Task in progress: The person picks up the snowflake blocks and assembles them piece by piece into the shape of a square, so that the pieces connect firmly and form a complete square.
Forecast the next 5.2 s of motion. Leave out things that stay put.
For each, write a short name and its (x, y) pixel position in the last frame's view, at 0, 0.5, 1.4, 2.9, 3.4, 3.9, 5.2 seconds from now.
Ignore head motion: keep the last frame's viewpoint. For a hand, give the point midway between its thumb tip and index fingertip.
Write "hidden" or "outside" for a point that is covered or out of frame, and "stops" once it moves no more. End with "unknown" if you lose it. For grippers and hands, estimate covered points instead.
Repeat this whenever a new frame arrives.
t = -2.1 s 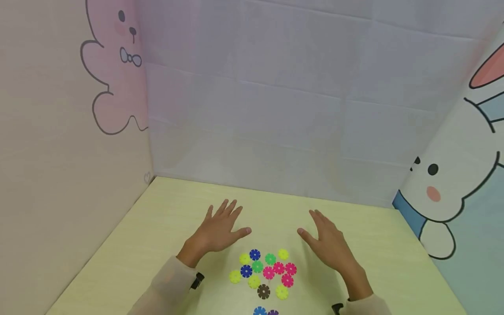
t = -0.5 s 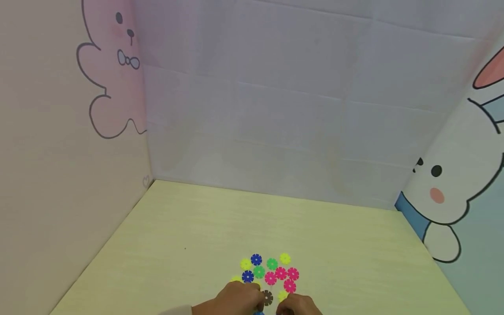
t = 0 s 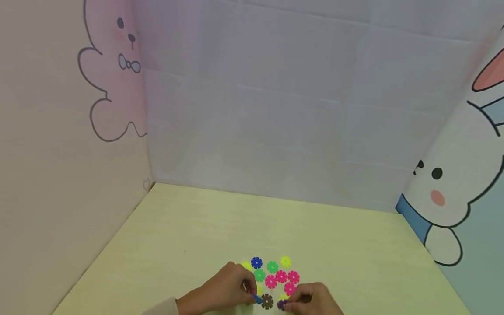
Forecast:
light blue snowflake block: (257, 299) (270, 227) (271, 239) (263, 238) (266, 238) stops
purple snowflake block: (282, 305) (289, 234) (281, 242) (273, 238) (275, 239) (276, 238) (278, 243)
yellow snowflake block: (286, 262) (286, 262) (286, 262) (286, 259) (290, 242) stops
left hand: (255, 299) (266, 229) (268, 242) (261, 241) (264, 241) (264, 240) (278, 245)
right hand: (284, 304) (291, 236) (282, 242) (284, 262) (292, 243) (291, 243) (286, 245)

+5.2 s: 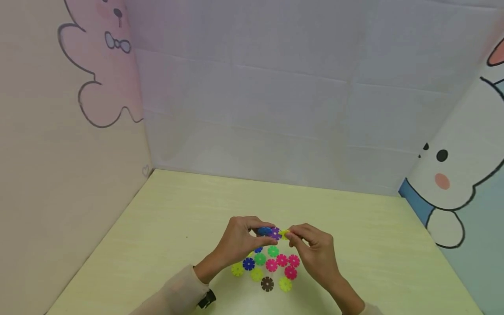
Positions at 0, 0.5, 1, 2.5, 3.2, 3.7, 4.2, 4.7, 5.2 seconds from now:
purple snowflake block: (275, 234) (265, 230) (268, 228) (271, 229) (259, 236) (252, 233) (251, 230) stops
yellow snowflake block: (284, 234) (276, 232) (279, 231) (282, 231) (269, 237) (263, 234) (262, 231) stops
pink snowflake block: (294, 261) (294, 261) (294, 254) (291, 234) (280, 239) (274, 236) (272, 233) stops
pink snowflake block: (282, 260) (282, 260) (282, 260) (282, 260) (282, 260) (282, 255) (285, 256) (290, 232) (285, 233)
right hand: (284, 235) (293, 244) (293, 255) (292, 236) (285, 238) (280, 258) (285, 253) (293, 233) (288, 235)

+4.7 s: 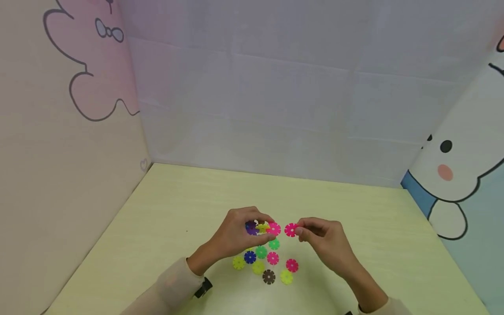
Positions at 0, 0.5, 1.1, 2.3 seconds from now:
purple snowflake block: (251, 227) (250, 228) (252, 230) (265, 246)
yellow snowflake block: (263, 227) (261, 228) (263, 231) (268, 239)
pink snowflake block: (291, 230) (286, 232) (283, 233) (276, 224)
right hand: (294, 231) (288, 234) (285, 233) (293, 250)

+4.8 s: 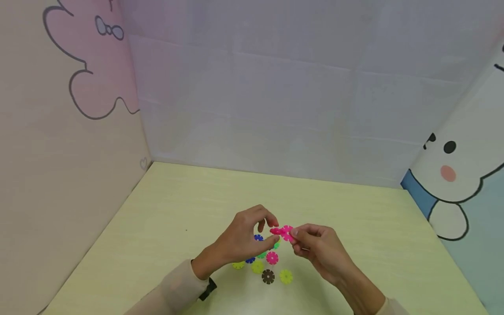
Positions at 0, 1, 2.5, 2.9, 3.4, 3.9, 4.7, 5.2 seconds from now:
light blue snowflake block: (264, 250) (251, 254) (262, 264) (265, 261) (270, 265) (263, 264) (250, 259) (249, 255)
purple snowflake block: hidden hidden (264, 256) (266, 253) (269, 259) (263, 257) (255, 251) (249, 247)
yellow snowflake block: hidden hidden hidden hidden (267, 252) (263, 251) (255, 245) (249, 241)
pink snowflake block: (276, 231) (261, 228) (266, 233) (266, 232) (263, 232) (259, 232) (250, 229) (249, 223)
pink snowflake block: (288, 233) (273, 228) (278, 235) (278, 234) (274, 238) (270, 233) (262, 229) (260, 224)
yellow snowflake block: (286, 277) (286, 275) (289, 237) (288, 235) (281, 236) (281, 233) (273, 230) (272, 224)
green snowflake block: (275, 245) (275, 245) (275, 245) (275, 245) (275, 245) (275, 245) (273, 243) (286, 223)
left hand: (278, 234) (271, 233) (276, 238) (278, 238) (276, 236) (274, 236) (263, 234) (262, 229)
right hand: (288, 233) (283, 276) (291, 238) (291, 237) (283, 238) (284, 233) (273, 248) (287, 227)

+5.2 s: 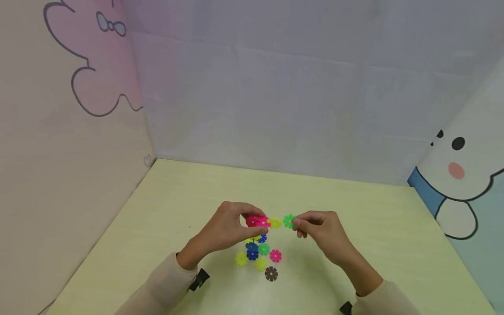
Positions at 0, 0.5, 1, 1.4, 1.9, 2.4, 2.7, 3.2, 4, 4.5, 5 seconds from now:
light blue snowflake block: (252, 253) (259, 244) (260, 245) (262, 247) (253, 249) (243, 251) (237, 252) (240, 253) (241, 256) (245, 256) (282, 275)
purple snowflake block: (253, 246) hidden hidden hidden hidden hidden hidden hidden hidden hidden (274, 271)
yellow snowflake block: (253, 240) hidden hidden hidden hidden hidden hidden hidden hidden hidden (270, 262)
pink snowflake block: (252, 221) (259, 224) (260, 225) (259, 227) (259, 226) hidden hidden hidden hidden hidden (258, 248)
pink snowflake block: (263, 222) (271, 226) (272, 228) (271, 229) (270, 229) (262, 231) (252, 225) (254, 227) (254, 227) (257, 226) (264, 245)
yellow snowflake block: (275, 223) (283, 228) (283, 231) (283, 231) (281, 233) (273, 232) (263, 226) (266, 228) (266, 226) (269, 225) (273, 241)
green snowflake block: (290, 221) (296, 231) (294, 233) (293, 233) (290, 235) (283, 236) (273, 229) (277, 230) (277, 230) (279, 229) (280, 236)
pink snowflake block: (276, 255) (276, 255) (276, 255) (276, 255) (276, 255) (276, 255) (276, 255) (276, 257) (291, 230) stops
left hand: (265, 228) (271, 230) (272, 232) (273, 233) (274, 236) (280, 238) (270, 232) (271, 232) (274, 233) stops
right hand: (291, 226) (297, 233) (294, 235) (293, 233) (289, 235) (283, 235) (278, 252) (277, 255) (290, 235) (288, 233) (289, 229)

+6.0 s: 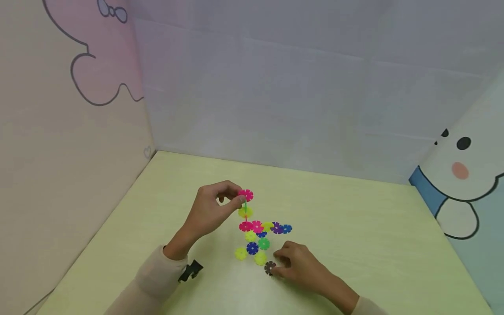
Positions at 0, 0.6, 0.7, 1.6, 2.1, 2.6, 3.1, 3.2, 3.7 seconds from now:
light blue snowflake block: (287, 228) (290, 232) (292, 232) (311, 244) (305, 245) (300, 246) (288, 243) (284, 245) (286, 264)
purple snowflake block: (276, 227) (280, 231) (282, 230) (302, 243) (300, 239) (291, 244) (279, 241) (275, 243) (275, 260)
yellow snowflake block: (267, 227) (271, 230) (273, 229) (294, 239) (292, 235) (284, 241) (270, 238) (267, 240) (264, 254)
pink snowflake block: (257, 227) (260, 229) (262, 230) (284, 237) (283, 234) (276, 239) (261, 235) (257, 237) (253, 249)
pink snowflake block: (246, 227) (249, 229) (251, 229) (274, 236) (273, 232) (262, 233) (250, 234) (247, 234) (242, 244)
pink snowflake block: (247, 219) (249, 221) (251, 222) hidden hidden hidden hidden hidden (244, 237)
yellow snowflake block: (246, 212) (249, 214) (250, 215) (275, 228) (279, 227) (270, 226) (260, 229) (258, 229) (246, 232)
green snowflake block: (246, 205) (249, 207) (250, 208) (275, 224) hidden hidden hidden hidden hidden
pink snowflake block: (247, 195) (250, 197) (250, 199) (276, 217) (279, 220) (273, 220) (256, 211) (251, 209) (245, 212)
brown snowflake block: (270, 268) (279, 271) (285, 266) (287, 218) (289, 220) (283, 220) (268, 211) (264, 209) (259, 214)
left hand: (243, 198) (247, 200) (247, 201) (274, 220) (277, 224) (281, 221) (267, 216) (263, 213) (258, 216)
right hand: (270, 266) (279, 270) (285, 263) (289, 220) (290, 220) (284, 220) (292, 213) (286, 222) (263, 245)

